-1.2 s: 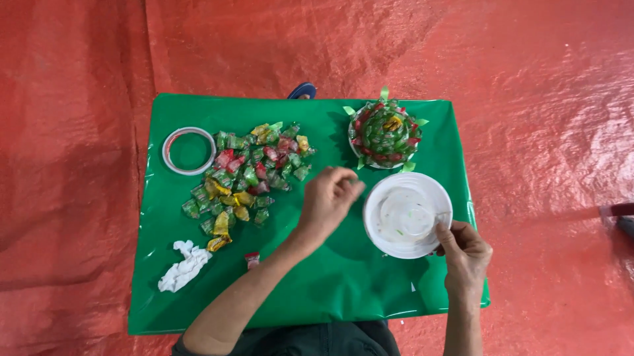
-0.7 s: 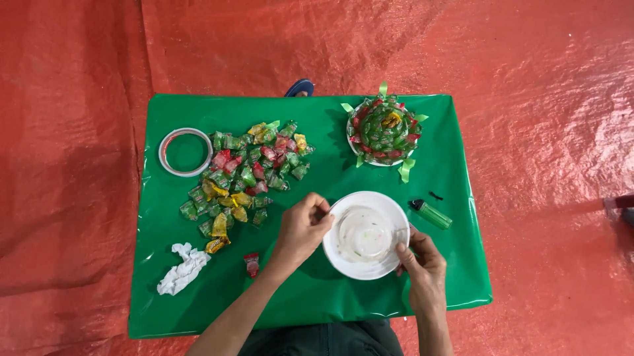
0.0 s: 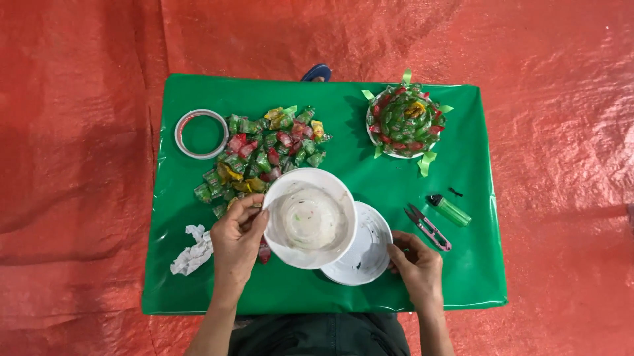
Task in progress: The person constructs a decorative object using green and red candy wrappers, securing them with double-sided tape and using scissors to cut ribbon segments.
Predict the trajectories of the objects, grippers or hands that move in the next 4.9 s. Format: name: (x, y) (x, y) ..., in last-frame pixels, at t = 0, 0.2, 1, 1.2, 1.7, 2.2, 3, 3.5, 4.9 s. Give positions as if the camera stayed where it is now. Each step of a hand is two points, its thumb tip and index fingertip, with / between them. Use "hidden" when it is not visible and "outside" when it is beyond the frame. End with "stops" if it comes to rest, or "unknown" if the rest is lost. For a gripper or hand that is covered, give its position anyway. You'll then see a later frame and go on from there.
white plate with clear plastic cup: (309, 219) (308, 218) (330, 243) (335, 239) (336, 239) (336, 239) (336, 239) (337, 239) (338, 233)
empty white plastic plate: (359, 244) (380, 241) (480, 137) (482, 136) (487, 135) (485, 136) (459, 126) stops
green and red candy tower decoration: (404, 121) (404, 121) (404, 121) (404, 121) (404, 121) (393, 121) (387, 117) stops
left hand: (268, 212)/(265, 198) (266, 214)/(263, 198) (299, 235)/(296, 220) (310, 225)/(301, 207) (363, 129)/(365, 135) (354, 126)/(355, 130) (334, 150)/(336, 141) (309, 238)/(302, 213) (224, 254)/(224, 244)
right hand: (389, 245)/(389, 237) (418, 250)/(419, 240) (509, 160)/(510, 157) (508, 160)/(509, 157) (511, 160)/(513, 160) (511, 159)/(512, 158) (515, 159)/(514, 155) (334, 270)/(338, 224) (423, 247)/(431, 235)

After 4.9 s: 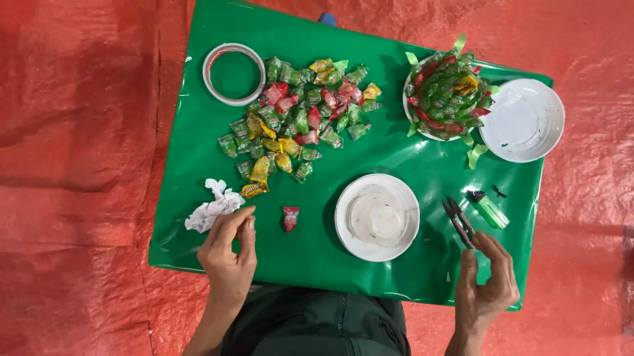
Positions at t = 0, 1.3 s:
left hand: (251, 220)/(251, 209) (295, 230)/(284, 198)
right hand: (470, 249)/(479, 237) (453, 254)/(462, 244)

